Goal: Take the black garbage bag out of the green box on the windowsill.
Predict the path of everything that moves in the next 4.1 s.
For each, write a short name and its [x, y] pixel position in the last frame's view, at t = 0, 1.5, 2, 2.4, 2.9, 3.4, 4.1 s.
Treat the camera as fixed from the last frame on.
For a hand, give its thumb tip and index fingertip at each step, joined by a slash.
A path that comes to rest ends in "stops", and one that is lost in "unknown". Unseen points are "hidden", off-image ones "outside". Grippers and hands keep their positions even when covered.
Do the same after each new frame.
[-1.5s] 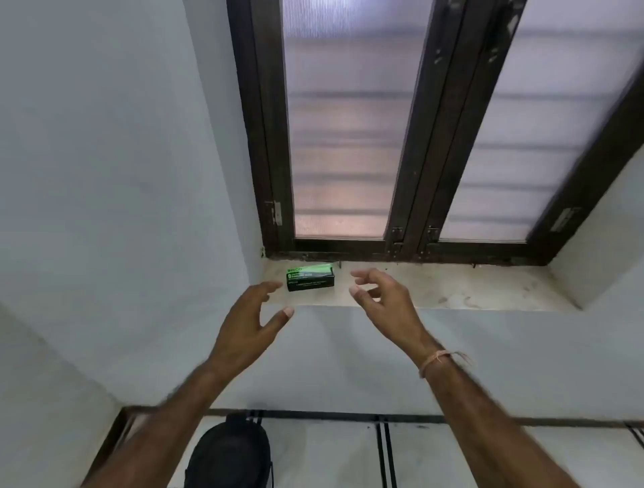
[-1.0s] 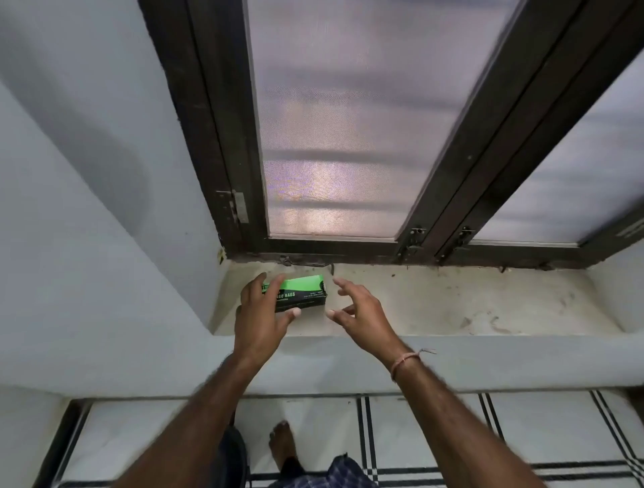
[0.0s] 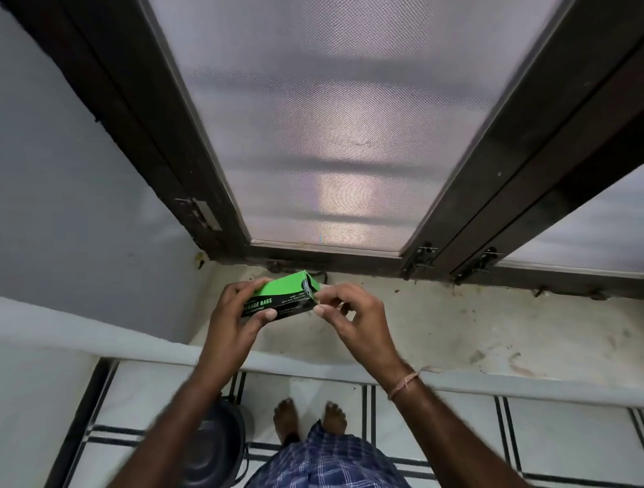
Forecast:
green and black garbage bag box: [281, 297] [283, 292] [267, 299] stops
roll of black garbage bags: hidden [334, 298] [340, 292] [313, 314] [272, 339] [232, 355] [213, 365]
black garbage bag: hidden hidden hidden hidden [315, 345] [274, 369] [272, 358]
left hand: [272, 310]/[269, 278] [271, 305]/[279, 273] [294, 298]/[278, 267] [306, 300]/[317, 290] [281, 305]/[295, 304] [242, 324]/[264, 314] [223, 332]/[250, 325]
right hand: [319, 304]/[319, 296] [339, 302]/[341, 285] [362, 305]/[364, 294] [330, 293]/[329, 309] [299, 303]/[300, 309] [262, 322]/[259, 340] [286, 327]/[281, 330]

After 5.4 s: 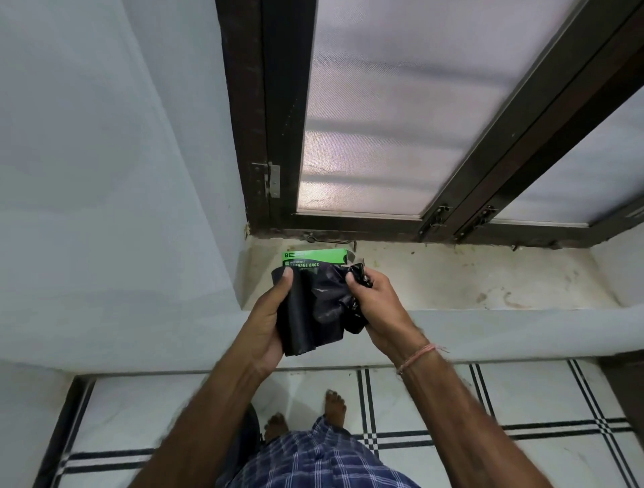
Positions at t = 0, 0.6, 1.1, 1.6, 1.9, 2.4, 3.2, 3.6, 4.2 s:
roll of black garbage bags: [294, 312] [320, 306] [347, 306] [352, 302] [356, 306] [359, 318] [327, 301] [354, 280] [380, 264]
black garbage bag: [338, 299] [357, 294] [384, 298] [393, 297] [397, 296] [403, 305] [406, 289] [404, 312] [422, 292]
left hand: [293, 269]/[316, 274] [318, 262]/[334, 266] [352, 256]/[354, 260] [334, 259]/[363, 265] [348, 261]/[368, 263] [361, 262]/[383, 277] [312, 258]/[325, 269] [343, 256]/[334, 262] [324, 284]/[320, 250]
right hand: [345, 272]/[330, 273] [355, 274]/[348, 274] [364, 276]/[363, 289] [382, 265]/[387, 283] [387, 260]/[371, 283] [379, 275]/[386, 289] [382, 272]/[377, 278] [376, 272]/[367, 273] [403, 255]/[396, 254]

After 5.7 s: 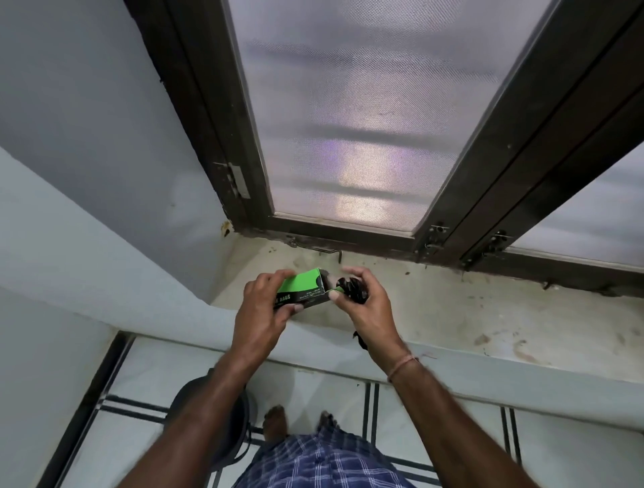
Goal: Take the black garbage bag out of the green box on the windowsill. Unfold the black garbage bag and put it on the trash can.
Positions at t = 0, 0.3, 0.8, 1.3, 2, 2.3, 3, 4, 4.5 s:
green and black garbage bag box: [299, 289] [302, 288] [298, 286] [297, 282] [294, 283] [294, 282] [289, 283] [283, 285] [283, 285]
black garbage bag: [354, 293] [356, 294] [358, 297] [350, 297] [339, 298] [333, 298] [331, 295] [132, 418] outside
left hand: [300, 303]/[294, 273] [300, 303]/[298, 272] [296, 302]/[292, 272] [295, 300]/[291, 268] [293, 299]/[287, 269] [294, 298]/[286, 269] [288, 307]/[274, 267] [93, 404]/[112, 397] outside
right hand: [332, 293]/[339, 271] [333, 291]/[334, 276] [333, 290]/[349, 277] [328, 287]/[331, 270] [319, 292]/[323, 274] [315, 291]/[318, 282] [315, 288]/[317, 285] [145, 396]/[157, 404] outside

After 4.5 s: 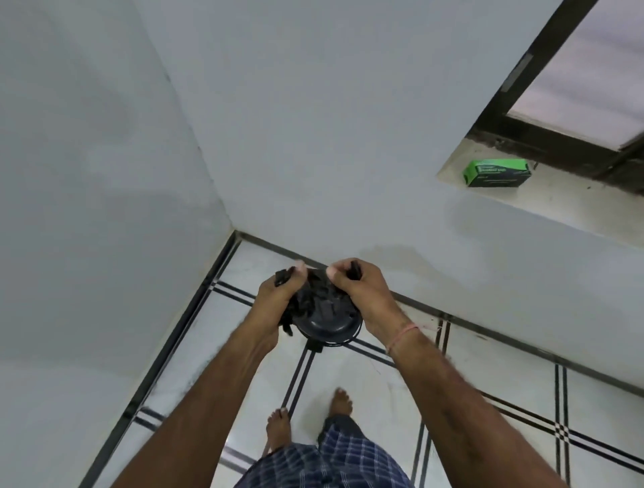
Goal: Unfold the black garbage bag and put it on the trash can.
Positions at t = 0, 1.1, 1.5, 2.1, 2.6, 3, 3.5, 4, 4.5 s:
black garbage bag: [316, 291] [306, 309] [297, 321] [292, 297] [290, 320] [291, 307] [298, 307] [315, 290] [304, 284]
left hand: [308, 264]/[314, 279] [288, 286]/[295, 297] [272, 276]/[275, 290] [290, 272]/[299, 274] [280, 255]/[291, 264] [284, 258]/[292, 264] [272, 246]/[307, 266] [297, 269]/[308, 269] [306, 266]/[297, 278]
right hand: [328, 274]/[329, 273] [315, 290]/[315, 292] [313, 285]/[308, 286] [304, 269]/[298, 276] [295, 269]/[292, 268] [296, 263]/[290, 269] [318, 253]/[305, 260] [337, 248]/[326, 261] [308, 259]/[304, 267]

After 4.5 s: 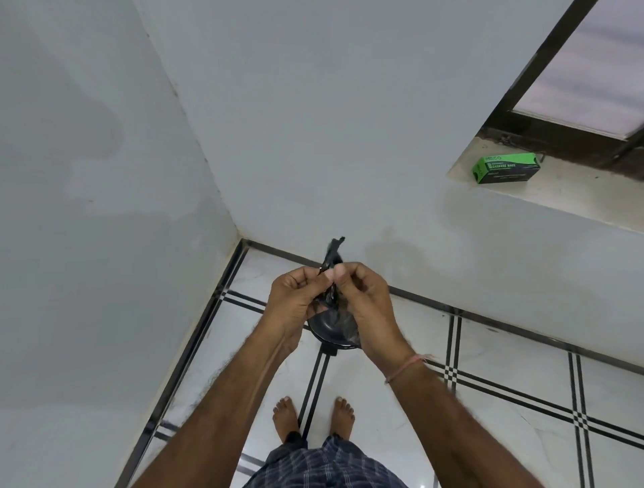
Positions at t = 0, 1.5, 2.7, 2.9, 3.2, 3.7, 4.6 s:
black garbage bag: [335, 292] [328, 295] [331, 279] [329, 276] [324, 290] [330, 309] [327, 311]
left hand: [335, 273]/[328, 286] [277, 252]/[286, 255] [309, 262]/[318, 269] [283, 261]/[303, 271] [279, 260]/[292, 274] [275, 260]/[298, 279] [292, 291]/[287, 270]
right hand: [337, 267]/[332, 275] [346, 293]/[355, 257] [341, 266]/[338, 277] [363, 259]/[354, 265] [369, 269]/[373, 260] [352, 305]/[355, 308] [352, 273]/[347, 277]

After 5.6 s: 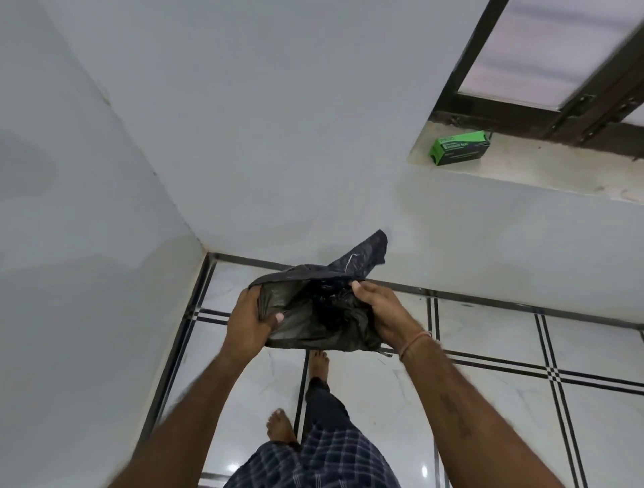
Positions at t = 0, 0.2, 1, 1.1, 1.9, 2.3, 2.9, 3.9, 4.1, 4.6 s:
left hand: [281, 318]/[267, 287] [290, 321]/[277, 293] [304, 312]/[295, 293] [304, 314]/[297, 295] [298, 295]/[296, 295] [289, 291]/[293, 286] [292, 283]/[299, 282] [294, 299]/[288, 303] [291, 303]/[289, 307] [284, 308]/[286, 311]
right hand: [352, 286]/[342, 293] [345, 288]/[337, 296] [326, 296]/[325, 299] [327, 303]/[331, 297] [343, 295]/[338, 298] [354, 285]/[347, 291] [358, 277]/[344, 292] [357, 306]/[355, 302] [359, 310]/[359, 306] [364, 315]/[367, 313]

